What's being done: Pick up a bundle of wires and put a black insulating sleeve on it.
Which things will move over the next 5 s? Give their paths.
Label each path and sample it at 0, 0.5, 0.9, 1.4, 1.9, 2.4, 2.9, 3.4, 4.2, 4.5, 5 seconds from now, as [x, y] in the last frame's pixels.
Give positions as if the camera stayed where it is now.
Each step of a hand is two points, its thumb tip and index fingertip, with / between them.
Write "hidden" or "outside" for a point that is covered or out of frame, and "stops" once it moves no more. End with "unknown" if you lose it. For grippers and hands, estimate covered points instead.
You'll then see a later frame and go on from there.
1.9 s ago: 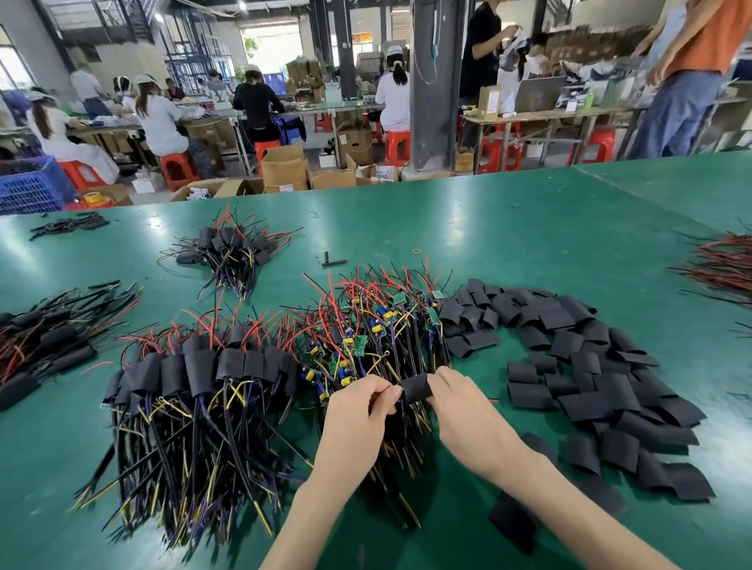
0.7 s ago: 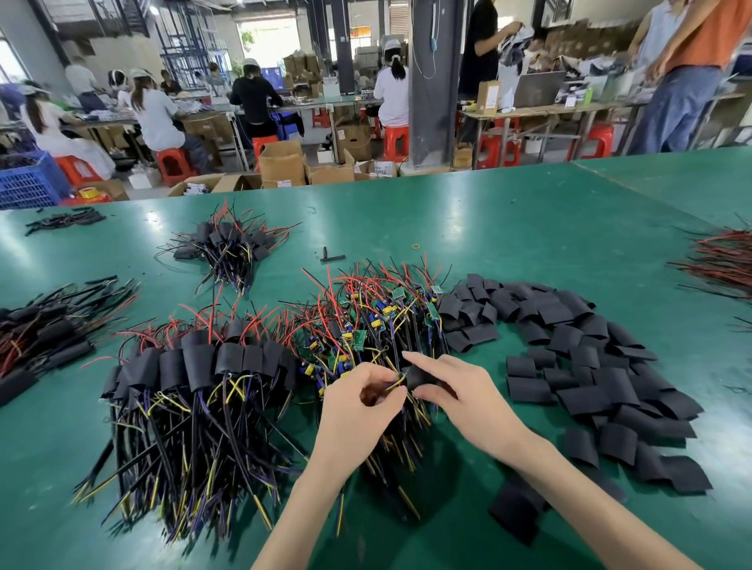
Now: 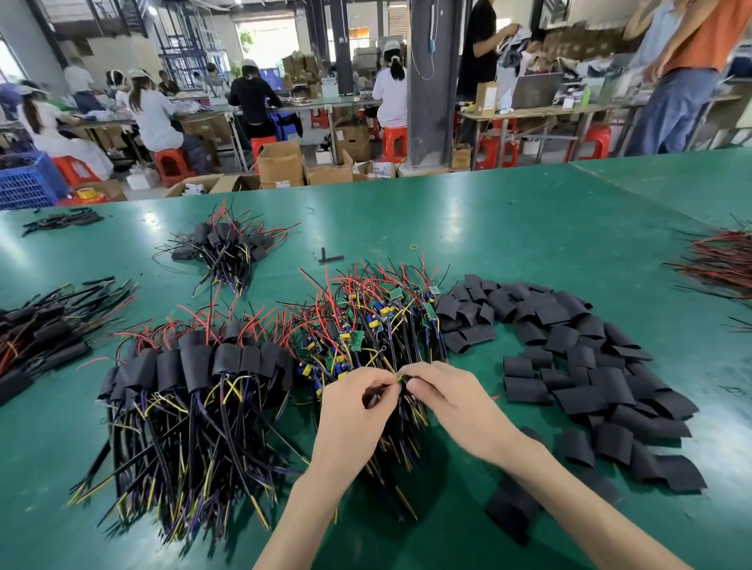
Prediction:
black insulating sleeve: [412, 383] [432, 402] [431, 394] [431, 397] [423, 393] [416, 372] [411, 369] [413, 376] stops
left hand: [394, 386]/[403, 386] [407, 394]/[412, 396] [405, 385]/[412, 386] [407, 390]/[409, 392] [403, 391]/[404, 392] [393, 379]/[397, 379] [390, 375]/[394, 372] [392, 382]/[395, 381] [391, 376]/[397, 367] stops
right hand: [408, 379]/[395, 370] [414, 397]/[417, 393] [423, 391]/[413, 379] [432, 386]/[423, 421] [421, 387]/[429, 411] [424, 371]/[402, 367] [416, 377]/[401, 361] [415, 379]/[410, 367] [416, 381]/[414, 366] [406, 385]/[394, 373] [404, 385]/[394, 363]

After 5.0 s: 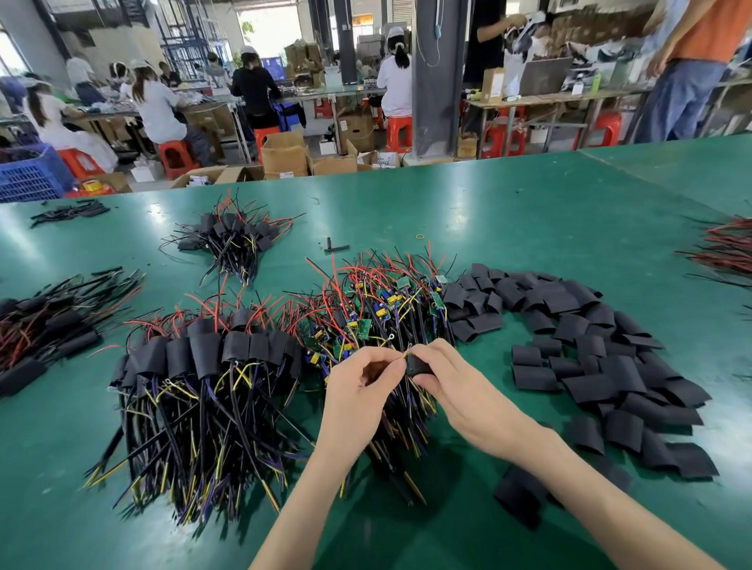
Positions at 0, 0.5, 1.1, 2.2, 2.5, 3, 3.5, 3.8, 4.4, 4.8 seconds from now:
right hand: [413, 373]/[403, 351] [413, 371]/[401, 347] [413, 373]/[405, 351] [412, 372]/[402, 345] [415, 366]/[405, 350] [418, 369]/[423, 356] [415, 373]/[418, 362] [416, 374]/[417, 362] [414, 385]/[407, 333] [431, 375]/[432, 378]

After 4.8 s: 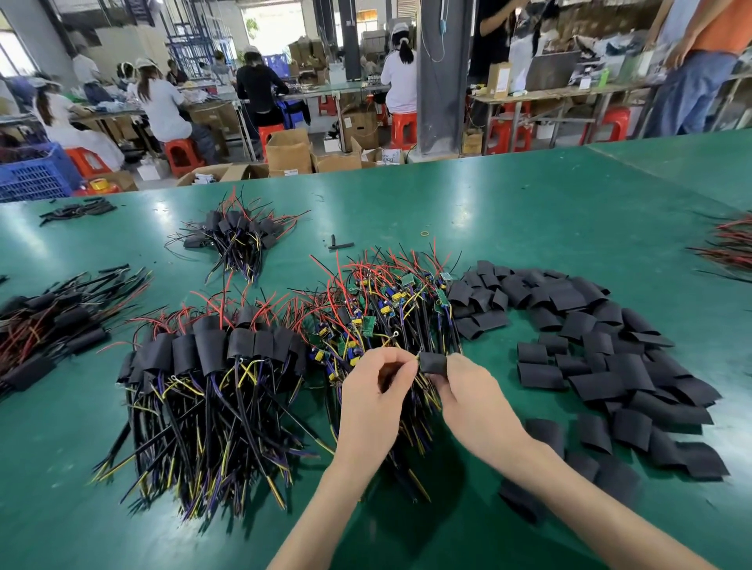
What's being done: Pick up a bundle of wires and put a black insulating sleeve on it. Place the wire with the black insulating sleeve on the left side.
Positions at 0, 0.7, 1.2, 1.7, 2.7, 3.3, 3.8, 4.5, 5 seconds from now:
wire bundle with small circuit board: [405, 364] [410, 391] [380, 370] [206, 374] [219, 393] stops
black insulating sleeve: [432, 363] [431, 375] [399, 349] [201, 332] [212, 360] stops
wire bundle with small circuit board: hidden hidden hidden hidden [431, 285] [411, 271] [308, 230] [387, 355] [389, 360]
black insulating sleeve: hidden hidden hidden hidden hidden hidden [550, 285] [527, 285] [459, 334]
left hand: [409, 365]/[416, 361] [421, 386]/[420, 369] [403, 357]/[407, 317] [233, 323]/[222, 304] [385, 313]/[385, 299] [404, 240]/[418, 239] [326, 182]/[354, 188] [398, 345]/[412, 344] [406, 351]/[417, 350]
right hand: [436, 372]/[436, 375] [447, 356]/[441, 366] [436, 352]/[432, 330] [468, 331]/[460, 320] [442, 275]/[430, 270] [429, 270]/[413, 257] [564, 297]/[551, 275] [527, 297]/[535, 276] [454, 351]/[449, 325]

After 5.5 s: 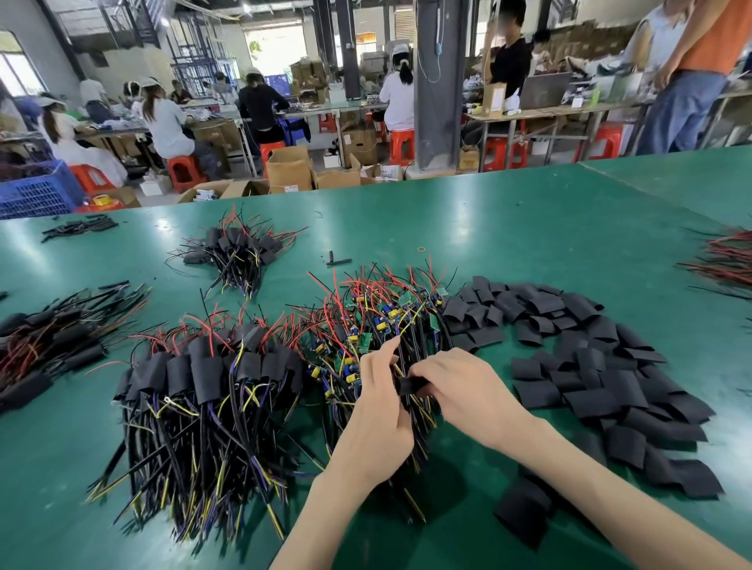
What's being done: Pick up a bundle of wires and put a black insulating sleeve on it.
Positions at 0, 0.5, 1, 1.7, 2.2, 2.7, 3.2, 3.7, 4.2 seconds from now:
wire bundle with small circuit board: [395, 385] [401, 384] [408, 384] [408, 388] [409, 396] [406, 399] [399, 398] [388, 391] [193, 382]
black insulating sleeve: [414, 383] [479, 352] [441, 378] [437, 385] [436, 392] [432, 399] [424, 399] [416, 389] [196, 352]
left hand: [393, 406]/[404, 337] [408, 392]/[408, 373] [411, 392]/[414, 373] [410, 397]/[411, 381] [406, 395]/[413, 386] [414, 406]/[401, 390] [399, 402]/[396, 389] [387, 393]/[398, 379] [192, 360]/[209, 336]
right hand: [441, 397]/[418, 382] [476, 357]/[469, 353] [444, 393]/[430, 365] [435, 403]/[422, 370] [436, 404]/[419, 376] [431, 411]/[413, 382] [423, 412]/[411, 383] [422, 401]/[407, 364] [434, 372]/[420, 353]

